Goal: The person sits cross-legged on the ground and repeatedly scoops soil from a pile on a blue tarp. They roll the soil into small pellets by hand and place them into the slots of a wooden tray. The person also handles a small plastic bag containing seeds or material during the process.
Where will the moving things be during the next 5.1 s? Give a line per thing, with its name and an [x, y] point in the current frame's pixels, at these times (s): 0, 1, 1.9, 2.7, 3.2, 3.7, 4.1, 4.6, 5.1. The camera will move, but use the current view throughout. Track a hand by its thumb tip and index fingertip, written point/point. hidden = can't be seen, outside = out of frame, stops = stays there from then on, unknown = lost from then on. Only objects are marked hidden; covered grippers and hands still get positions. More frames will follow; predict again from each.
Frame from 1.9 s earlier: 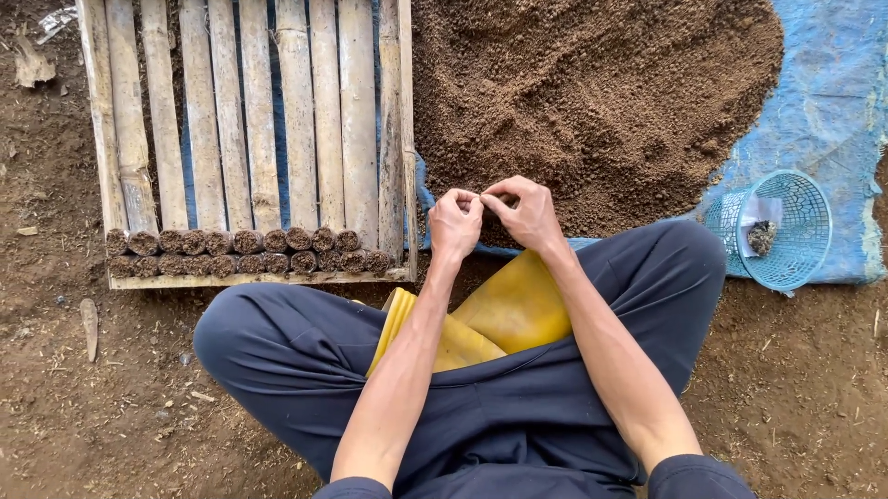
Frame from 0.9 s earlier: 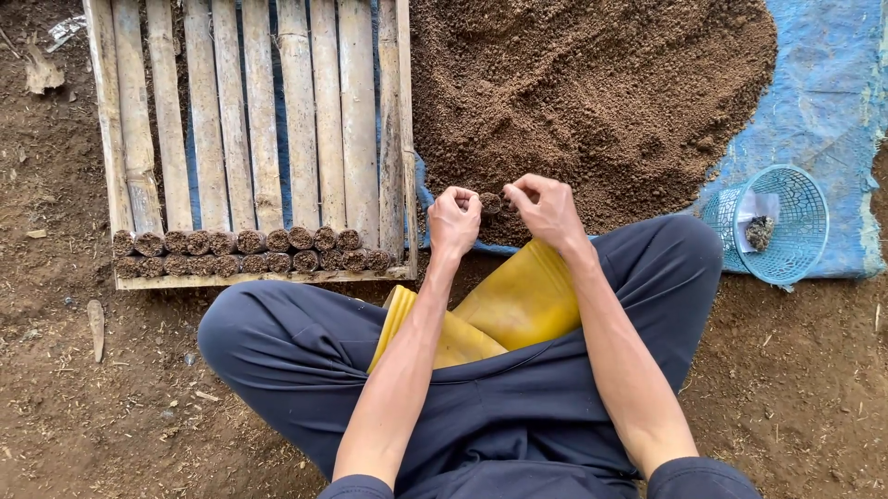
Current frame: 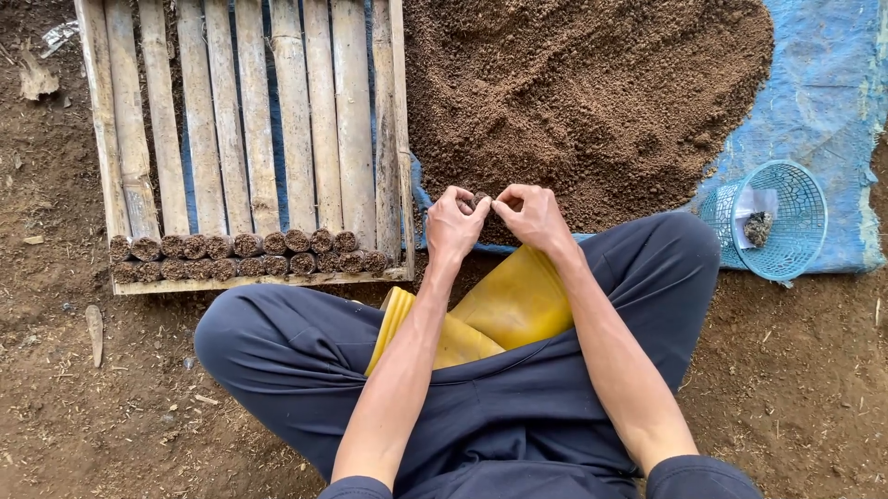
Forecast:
left hand: [487, 202]/[472, 201] [478, 209]/[472, 216] [475, 206]/[473, 213] [478, 208]/[473, 209] [480, 211]/[473, 208] [491, 196]/[480, 190] [484, 204]/[481, 194] [485, 214]/[477, 228] [482, 205]/[473, 220]
right hand: [499, 204]/[496, 205] [528, 156]/[539, 140] [502, 179]/[494, 172] [498, 192]/[492, 179] [484, 190]/[483, 184] [512, 187]/[506, 172] [498, 196]/[494, 195] [497, 198]/[495, 198] [526, 170]/[531, 155]

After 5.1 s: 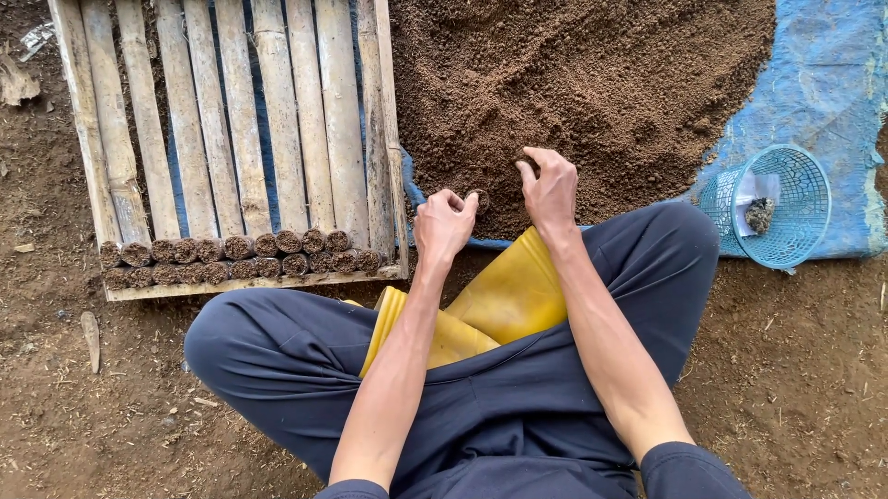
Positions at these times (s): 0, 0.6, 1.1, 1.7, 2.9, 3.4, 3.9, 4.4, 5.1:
left hand: [474, 201]/[466, 216] [468, 207]/[466, 215] [470, 199]/[462, 202] [479, 209]/[470, 221] [483, 202]/[472, 194] [484, 205]/[472, 195] [469, 201]/[463, 204] [476, 194]/[475, 188] [444, 187]/[431, 168]
right hand: [519, 163]/[524, 147] [501, 197]/[480, 183] [492, 192]/[483, 179] [487, 198]/[487, 198] [506, 168]/[503, 151] [514, 167]/[507, 156] [493, 191]/[482, 179] [496, 193]/[485, 177] [491, 196]/[489, 189]

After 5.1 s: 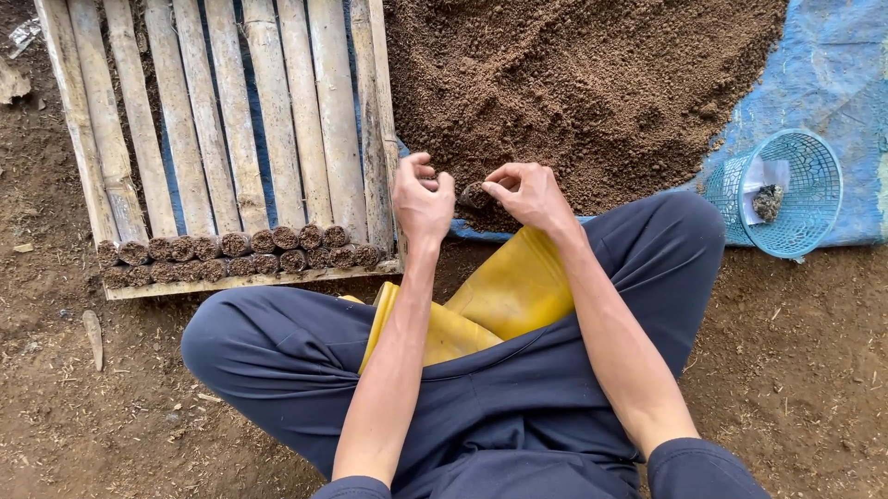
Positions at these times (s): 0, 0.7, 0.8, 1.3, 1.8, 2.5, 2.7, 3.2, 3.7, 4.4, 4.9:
left hand: [441, 179]/[428, 160] [476, 198]/[469, 183] [475, 199]/[466, 183] [470, 202]/[465, 181] [476, 189]/[475, 186] [481, 195]/[467, 185] [476, 193]/[466, 186] [467, 184]/[466, 184] [478, 197]/[465, 185] stops
right hand: [489, 188]/[487, 180] [494, 186]/[492, 187] [494, 185]/[492, 187] [489, 193]/[491, 195] [487, 204]/[490, 200] [513, 157]/[518, 135] [520, 153]/[519, 142] [490, 180]/[479, 170] [494, 186]/[491, 181] [486, 190]/[486, 186] [496, 170]/[504, 136]

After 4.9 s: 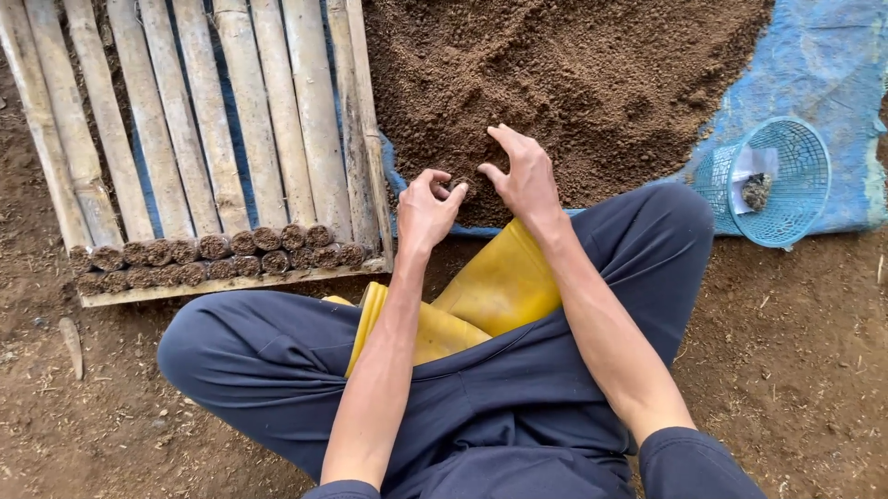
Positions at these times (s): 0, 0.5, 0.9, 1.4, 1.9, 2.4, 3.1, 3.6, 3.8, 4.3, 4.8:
small plastic soil-filled seedling bag: [452, 191] [450, 188] [455, 189] [458, 190] [463, 191] [465, 192] [391, 195] [334, 226] [335, 230] [337, 233] [343, 234]
left hand: [464, 189]/[450, 180] [463, 183]/[451, 179] [455, 185]/[448, 189] [458, 202]/[452, 208] [456, 195]/[453, 203] [450, 194]/[452, 196] [371, 196]/[376, 195] [307, 234]/[324, 233] [305, 237]/[319, 238] [309, 235]/[314, 236] [318, 234]/[313, 231]
right hand: [482, 164]/[489, 129] [480, 170]/[472, 155] [483, 173]/[478, 164] [476, 194]/[476, 191] [478, 188]/[478, 187] [479, 188]/[477, 188] [408, 190]/[407, 190] [347, 227]/[346, 228] [347, 227]/[346, 230] [350, 235]/[354, 244] [366, 218]/[364, 219]

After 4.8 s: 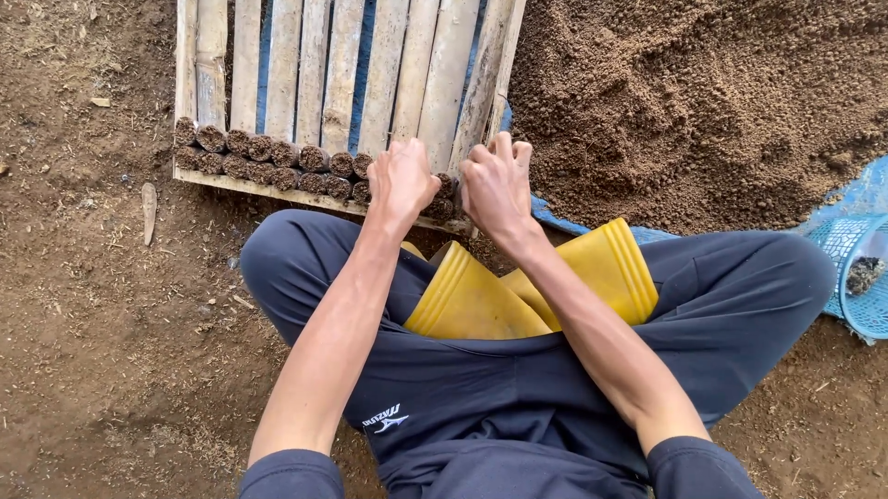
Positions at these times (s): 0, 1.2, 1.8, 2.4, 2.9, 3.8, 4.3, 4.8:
left hand: [424, 178]/[417, 174] [418, 183]/[426, 181] [427, 174]/[431, 180] [436, 175]/[432, 180] [440, 168]/[431, 182] [391, 169]/[401, 163] [405, 179]/[408, 174] [397, 177]/[409, 170]
right hand: [473, 177]/[469, 178] [464, 189]/[465, 189] [461, 187]/[459, 185] [461, 187]/[459, 186] [463, 189]/[460, 185] [441, 162]/[438, 172] [436, 170]/[433, 180] [422, 178]/[424, 177]

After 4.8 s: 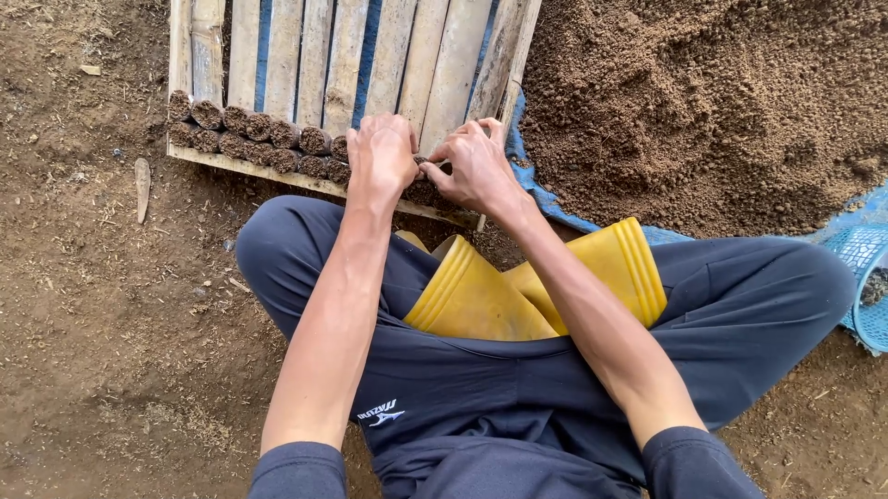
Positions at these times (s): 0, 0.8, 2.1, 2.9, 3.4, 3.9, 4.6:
left hand: [404, 164]/[416, 157] [399, 160]/[412, 147] [398, 176]/[409, 154] [390, 160]/[407, 158] [387, 156]/[405, 150] [405, 156]/[412, 157] [398, 143]/[423, 127]
right hand: [430, 168]/[433, 166] [428, 169]/[433, 165] [426, 190]/[427, 154] [430, 165]/[433, 166] [429, 164]/[430, 162] [436, 161]/[429, 162] [443, 148]/[429, 147]

